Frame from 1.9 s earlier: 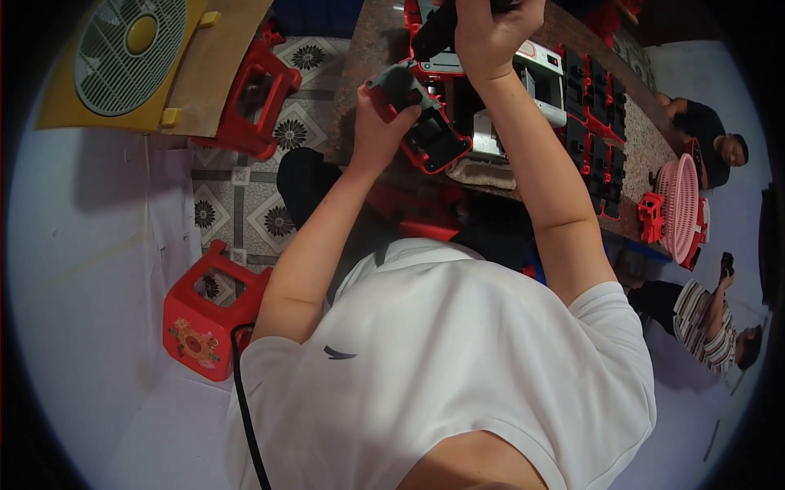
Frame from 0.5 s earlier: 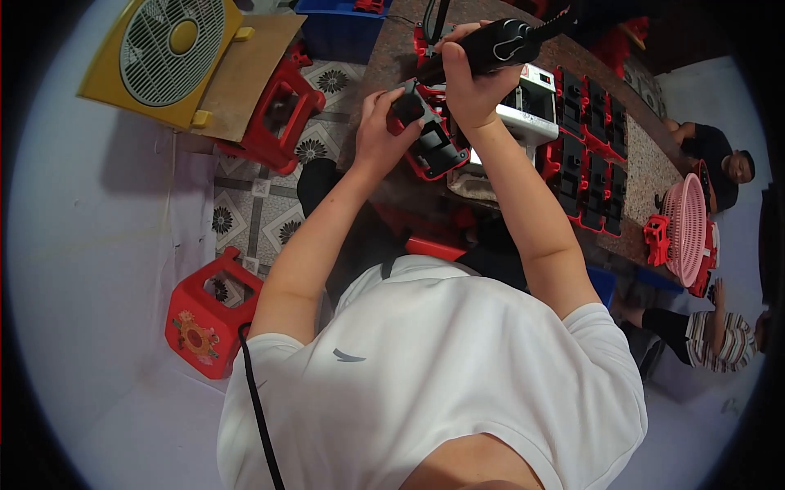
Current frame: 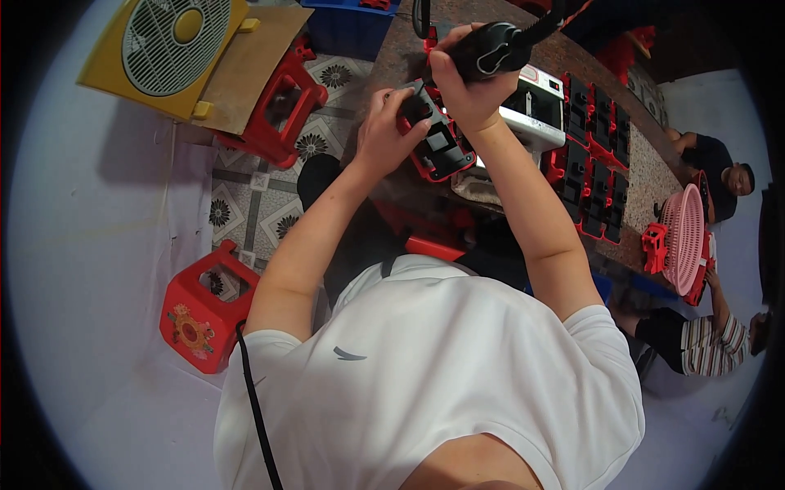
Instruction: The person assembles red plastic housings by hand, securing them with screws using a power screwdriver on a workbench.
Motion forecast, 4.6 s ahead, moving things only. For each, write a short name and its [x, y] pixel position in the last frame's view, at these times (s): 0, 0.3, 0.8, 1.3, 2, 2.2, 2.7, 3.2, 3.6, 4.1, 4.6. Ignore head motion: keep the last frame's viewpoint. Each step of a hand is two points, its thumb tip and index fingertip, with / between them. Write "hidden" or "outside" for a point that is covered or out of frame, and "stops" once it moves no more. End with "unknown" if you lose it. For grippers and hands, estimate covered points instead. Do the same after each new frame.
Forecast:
black power screwdriver: [481, 54] [477, 41] [464, 30] [526, 70] [587, 163] [562, 126] [431, 46] [399, 32] [439, 55] [579, 217] [599, 239]
left hand: [425, 124]/[410, 89] [424, 122]/[408, 89] [424, 124]/[409, 90] [425, 123]/[397, 78] [420, 116]/[401, 97] [423, 118]/[417, 104] [427, 120]/[416, 101] [428, 121]/[410, 100] [425, 118]/[404, 96] [295, 108]/[365, 96] [348, 122]/[472, 115]
right hand: [428, 47]/[469, 27] [418, 39]/[468, 21] [427, 11]/outside [565, 31]/[552, 20] [573, 146]/[589, 127] [579, 82]/[578, 82] outside/[461, 0] [365, 11]/outside outside [598, 198]/[597, 173] [619, 234]/[619, 206]

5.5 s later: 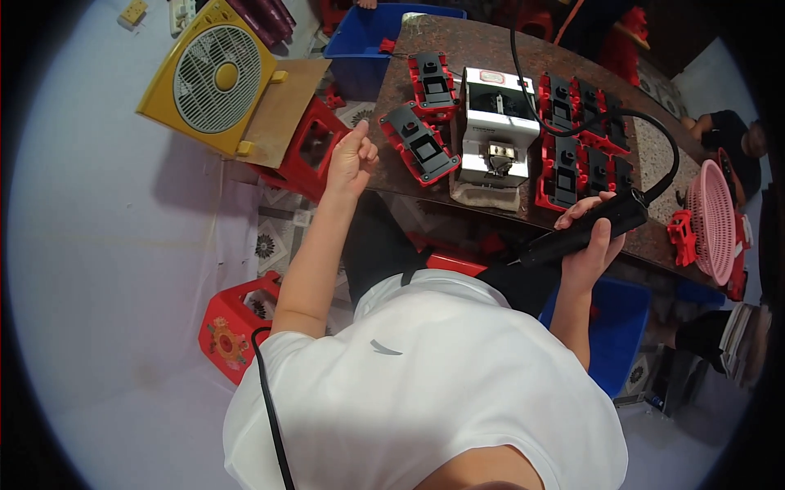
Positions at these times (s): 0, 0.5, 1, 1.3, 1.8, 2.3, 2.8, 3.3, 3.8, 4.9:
black power screwdriver: [586, 228] [570, 203] [541, 110] [534, 128] [521, 124] [520, 125] [510, 119] [502, 118] [500, 117] [476, 95]
red housing with grey plate: [420, 145] [420, 145] [420, 145] [420, 145] [420, 145] [420, 145] [420, 145] [418, 143] [364, 131] [335, 17]
red housing with grey plate: [433, 82] [433, 82] [433, 82] [433, 82] [433, 82] [433, 82] [433, 82] [433, 82] [433, 82] outside
left hand: [360, 121]/[356, 143] [395, 145]/[388, 126] [403, 151]/[405, 130] [402, 156]/[405, 134] [399, 165]/[403, 138] [398, 166]/[402, 142] [362, 167]/[358, 144] [397, 138]/[373, 134] [352, 119]/[369, 117] [320, 19]/outside
right hand: [604, 218]/[602, 192] [541, 200]/[560, 194] [518, 100]/[539, 100] [505, 127]/[535, 112] [496, 132]/[526, 111] [493, 135]/[525, 114] [489, 131]/[520, 110] [485, 130]/[515, 106] [484, 129]/[513, 105] [460, 122]/[489, 109]

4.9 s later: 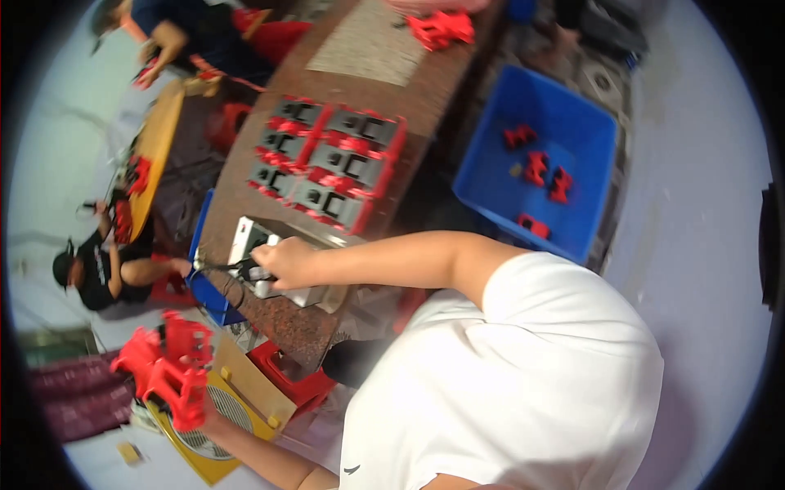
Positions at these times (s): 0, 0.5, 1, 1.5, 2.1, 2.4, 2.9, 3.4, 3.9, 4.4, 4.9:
black power screwdriver: [255, 268] [259, 287] [259, 276] [265, 269] [276, 257] [279, 249] [295, 232] [257, 247] [266, 260] [261, 271] [233, 309]
red housing with grey plate: [175, 386] [518, 166] hidden hidden hidden hidden hidden hidden hidden hidden hidden
red housing with grey plate: [347, 165] [347, 165] [347, 165] [347, 165] [185, 344] [263, 346] [254, 333] [300, 324] [307, 315] [299, 316] [300, 317]
red housing with grey plate: [365, 129] [365, 129] [365, 129] [366, 122] [151, 324] [259, 317] [249, 295] stops
left hand: [177, 374]/[164, 357] [526, 152]/[517, 156] [456, 167]/[443, 138] [402, 143]/[380, 131] [196, 345]/[169, 347] [286, 325]/[267, 320] [285, 316]/[255, 309] [276, 324]/[248, 334] [285, 321]/[273, 330] [283, 317]/[274, 317] [287, 317]/[275, 324]
right hand: [276, 287]/[269, 261] [274, 296]/[264, 267] [281, 284]/[269, 255] [280, 280]/[273, 255] [281, 274]/[268, 241] [282, 270]/[271, 235] [264, 221]/[270, 215] [240, 260]/[241, 242] [258, 275]/[241, 256] [253, 288]/[241, 262] [225, 326]/[210, 293]

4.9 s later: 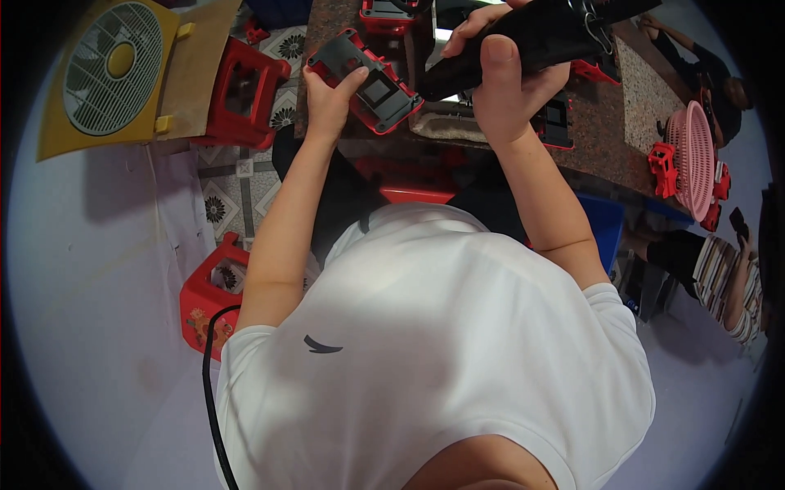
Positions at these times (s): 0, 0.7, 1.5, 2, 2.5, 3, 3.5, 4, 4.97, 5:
black power screwdriver: [521, 43] [492, 35] [550, 75] [496, 56] [442, 60] [407, 37] [554, 75] [432, 4] outside outside
left hand: [365, 69]/[333, 54] [365, 70]/[334, 55] [367, 68]/[337, 54] [369, 68]/[339, 54] [372, 68]/[339, 53] [371, 69]/[338, 52] [369, 68]/[339, 53] [375, 76]/[345, 57] stops
right hand: [488, 27]/outside [430, 38]/outside [510, 58]/[538, 34] [469, 54]/outside [395, 91]/[411, 14] [370, 56]/outside [524, 64]/[546, 35] outside outside outside

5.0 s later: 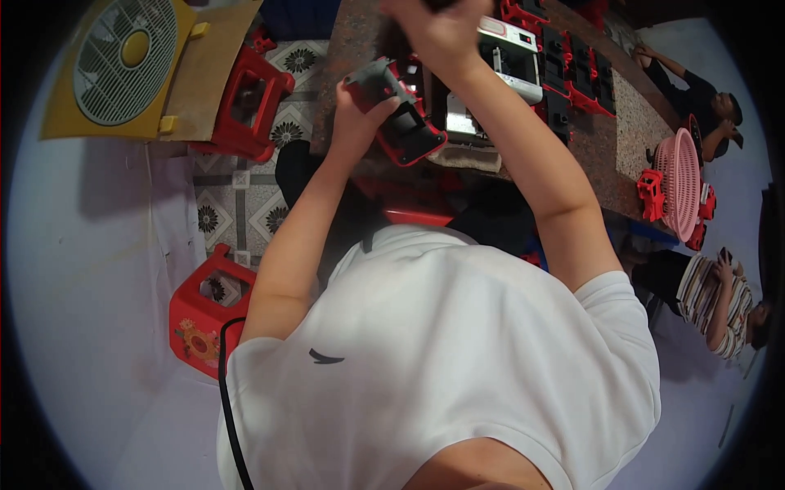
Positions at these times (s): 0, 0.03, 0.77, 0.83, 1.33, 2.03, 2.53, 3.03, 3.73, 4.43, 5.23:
black power screwdriver: [423, 10] [422, 30] [532, 86] [515, 69] [358, 23] outside [624, 127] [581, 118] [566, 103] [566, 106] [572, 118]
red housing with grey plate: [395, 111] [393, 112] [393, 109] [390, 110] [396, 112] [397, 111] [411, 32] stops
red housing with grey plate: [415, 37] [415, 37] [415, 37] [415, 37] hidden hidden [415, 14] [387, 71] [358, 98] [412, 100] [400, 101]
left hand: [399, 98]/[367, 72] [396, 99]/[364, 74] [391, 95]/[363, 76] [392, 95]/[364, 75] [400, 98]/[366, 74] [399, 100]/[361, 72] [415, 14]/[402, 16] [352, 65]/[359, 52] [330, 90]/[337, 84] [419, 110]/[412, 89] [367, 98]/[343, 82]
right hand: outside outside [569, 75]/[565, 43] [556, 31]/[547, 7] outside outside [616, 114]/[622, 81] [554, 110]/[577, 86] [517, 91]/[554, 76] [541, 94]/[563, 80] [543, 108]/[568, 82]

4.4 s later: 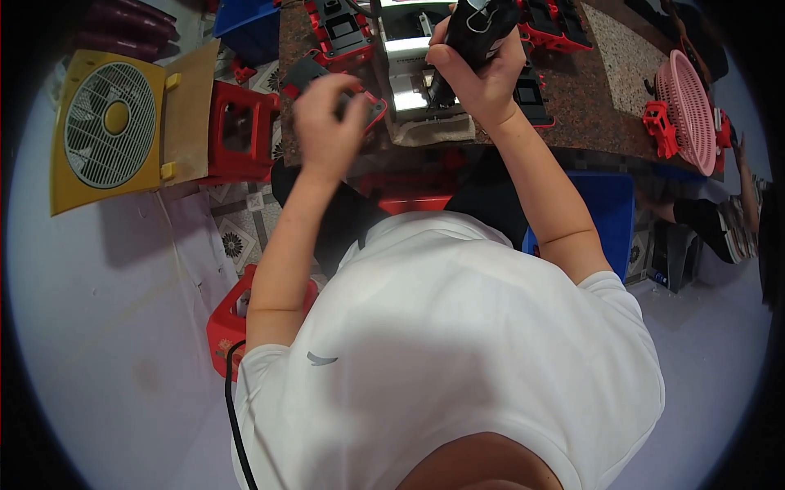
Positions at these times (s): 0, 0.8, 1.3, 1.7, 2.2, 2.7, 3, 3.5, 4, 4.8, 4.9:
black power screwdriver: [472, 39] [499, 51] [437, 31] [400, 35] [426, 36] [455, 33] [386, 52] [352, 61] [352, 54] [427, 44] [428, 47]
red housing with grey plate: [334, 96] [332, 101] [330, 105] [321, 106] [324, 108] [325, 109] [316, 110] [303, 108] [316, 107] [345, 104] [344, 105]
left hand: [364, 100]/[349, 83] [316, 104]/[290, 97] [330, 93]/[307, 81] [331, 92]/[307, 80] [331, 93]/[309, 81] [329, 90]/[308, 82] [333, 90]/[308, 79] [335, 93]/[307, 82] [334, 94]/[309, 80] [314, 98]/[300, 84] [314, 97]/[299, 83]
right hand: [433, 38]/[460, 13] [458, 53]/[479, 14] [394, 14]/outside [339, 45]/[365, 28] [399, 16]/outside [432, 18]/outside [348, 45]/[360, 7] [296, 125]/[305, 43] [308, 102]/[326, 48] [399, 86]/[449, 27] [397, 88]/[446, 28]

